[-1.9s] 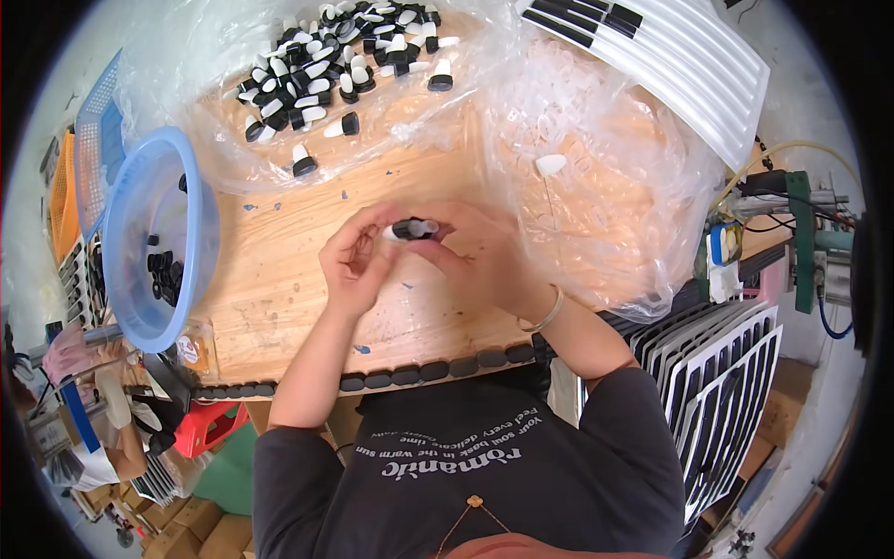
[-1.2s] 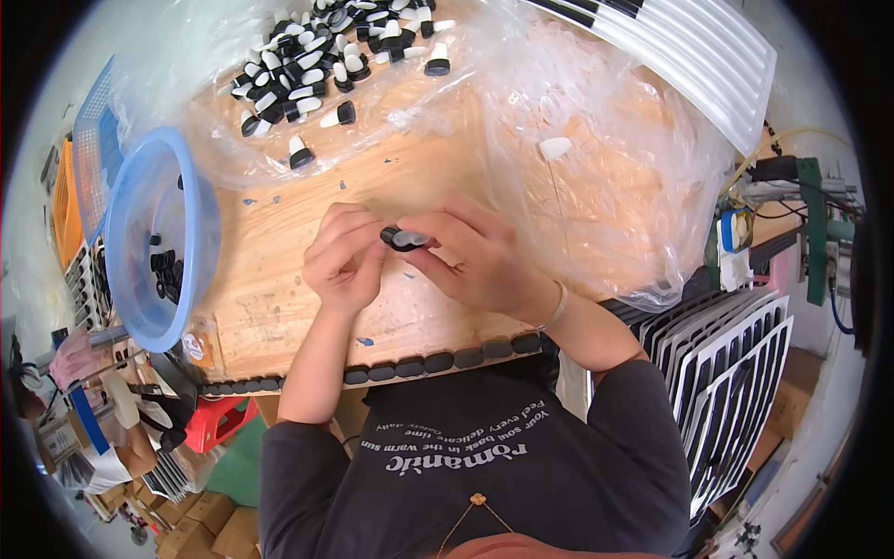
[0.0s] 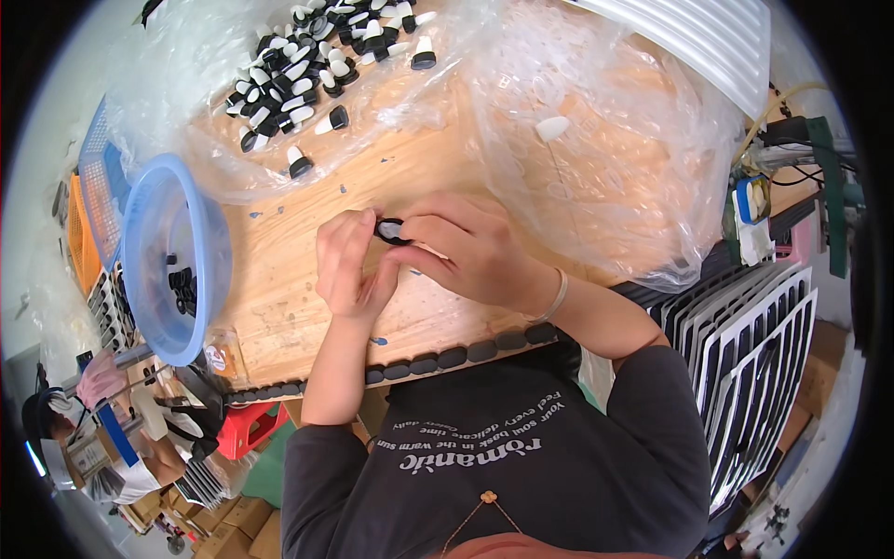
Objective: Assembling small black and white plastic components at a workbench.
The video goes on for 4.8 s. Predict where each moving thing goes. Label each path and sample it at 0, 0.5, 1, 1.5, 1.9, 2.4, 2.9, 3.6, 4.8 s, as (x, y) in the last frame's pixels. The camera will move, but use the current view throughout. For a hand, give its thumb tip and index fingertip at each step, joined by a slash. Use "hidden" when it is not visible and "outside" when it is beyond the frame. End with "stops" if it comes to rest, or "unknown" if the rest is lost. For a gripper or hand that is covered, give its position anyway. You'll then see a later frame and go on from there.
black cap with white insert: (393, 231) (381, 231) (383, 230) (390, 238) (404, 244) (408, 228) (383, 218) (426, 244) (400, 212)
left hand: (396, 234)/(371, 211) (393, 231)/(364, 209) (393, 228)/(363, 207) (400, 234)/(373, 215) (410, 242)/(394, 226) (416, 235)/(402, 211) (393, 230)/(366, 196) (437, 253)/(423, 218) (409, 222)/(398, 217)
right hand: (399, 252)/(408, 235) (404, 244)/(398, 232) (408, 243)/(387, 231) (405, 243)/(394, 227) (404, 250)/(403, 245) (410, 234)/(407, 232) (553, 180)/(556, 179) (438, 235)/(440, 227) (407, 206)/(401, 205)

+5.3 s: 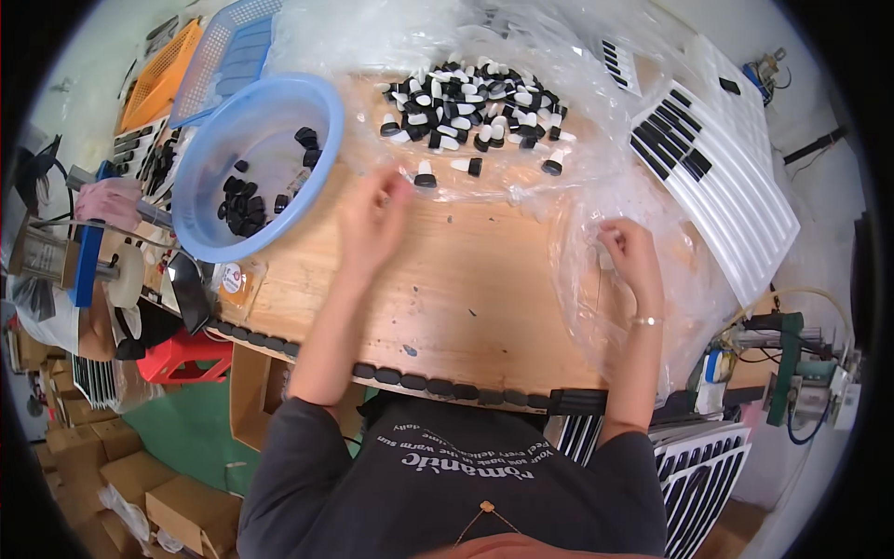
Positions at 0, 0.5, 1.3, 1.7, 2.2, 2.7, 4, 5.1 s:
black oval plastic cap: hidden hidden (506, 237) (506, 244) (510, 247) (516, 252) (516, 258) (511, 257)
white plastic insert: (605, 259) (606, 269) (532, 239) (544, 240) (534, 247) (537, 256) (521, 256) (517, 257)
left hand: (406, 187)/(400, 157) (300, 174)/(303, 171) (504, 246)/(511, 226) (497, 252)/(506, 234) (502, 257)/(500, 234) (499, 255)/(502, 251) (495, 257)/(501, 252) (497, 261)/(506, 239)
right hand: (604, 232)/(602, 219) (604, 272)/(602, 251) (528, 252)/(532, 233) (531, 247)/(534, 236) (521, 255)/(521, 242) (515, 262)/(515, 239) (512, 268)/(529, 261) (511, 274)/(519, 264)

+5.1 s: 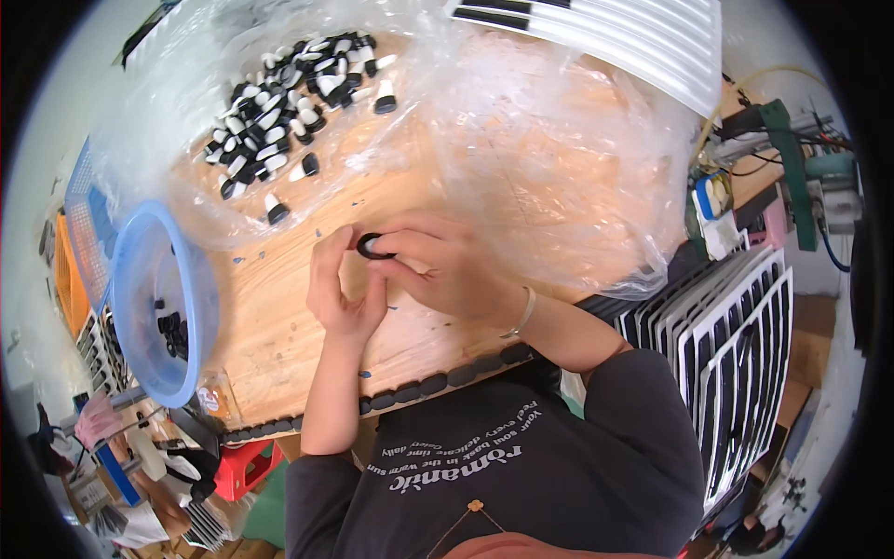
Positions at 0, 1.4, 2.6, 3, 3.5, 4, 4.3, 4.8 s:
black oval plastic cap: (374, 246) (350, 238) (355, 240) (359, 242) (366, 240) (373, 252) (379, 258) (381, 259)
white plastic insert: (374, 246) (350, 238) (355, 240) (359, 242) (367, 240) hidden hidden hidden
small translucent plastic plug: hidden hidden hidden hidden (384, 232) (375, 251) (379, 257) hidden
left hand: (372, 254)/(355, 233) (361, 249)/(337, 219) (365, 250)/(340, 219) (365, 253)/(343, 222) (376, 251)/(350, 225) (390, 262)/(364, 235) stops
right hand: (383, 265)/(381, 252) (520, 126)/(515, 102) (541, 100)/(540, 91) (533, 89)/(531, 84) (409, 223)/(405, 218) (389, 254)/(380, 241) (384, 254)/(378, 234) (384, 259)/(367, 237)

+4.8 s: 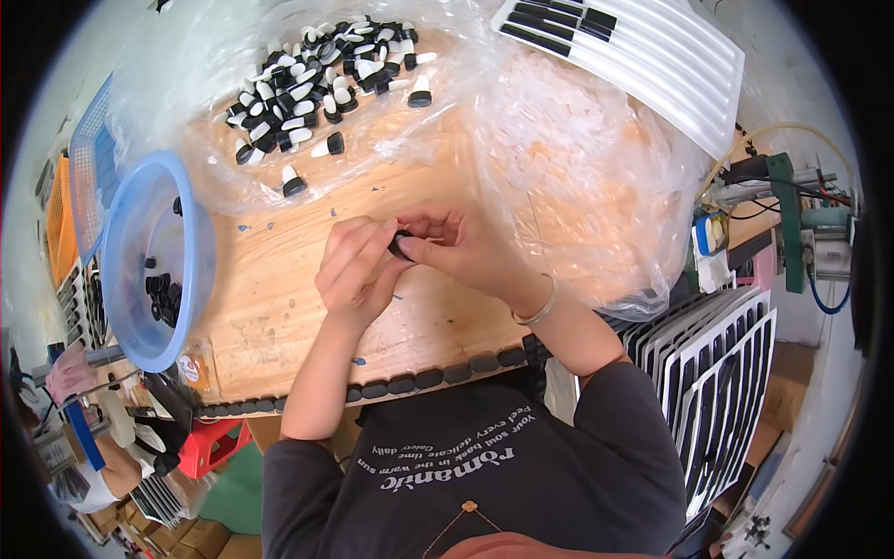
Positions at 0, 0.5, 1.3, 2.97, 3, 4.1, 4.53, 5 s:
black oval plastic cap: (401, 246) (403, 245) (415, 237) (418, 228) (418, 226) (422, 235) (428, 214) (418, 217)
white plastic insert: hidden hidden (417, 237) (397, 237) (397, 235) (400, 241) (405, 221) (396, 222)
left hand: (413, 254)/(395, 223) (410, 253)/(400, 221) (418, 250)/(405, 220) (401, 229)/(405, 234) (402, 231)/(404, 236) (407, 239)/(413, 247) (389, 214)/(402, 230) (375, 216)/(380, 230)
right hand: (404, 246)/(388, 223) (405, 241)/(388, 227) (490, 195)/(494, 199) (422, 237)/(415, 218) (421, 238)/(415, 219) (427, 246)/(420, 221) (428, 224)/(419, 209) (419, 226)/(412, 207)

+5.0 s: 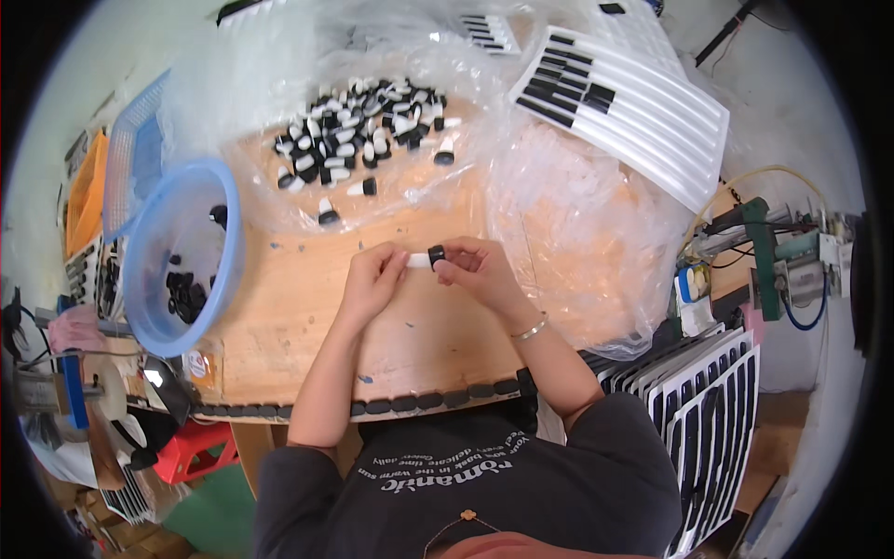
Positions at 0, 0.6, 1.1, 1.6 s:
large clear plastic bag: (335, 112) (335, 112) (335, 112) (376, 87)
left hand: (400, 253)/(403, 266) (387, 242)/(389, 235) (500, 57)/(496, 51) (449, 66)/(441, 58)
right hand: (438, 264)/(433, 248) (443, 246)/(432, 213) (490, 88)/(512, 64) (454, 171)/(448, 138)

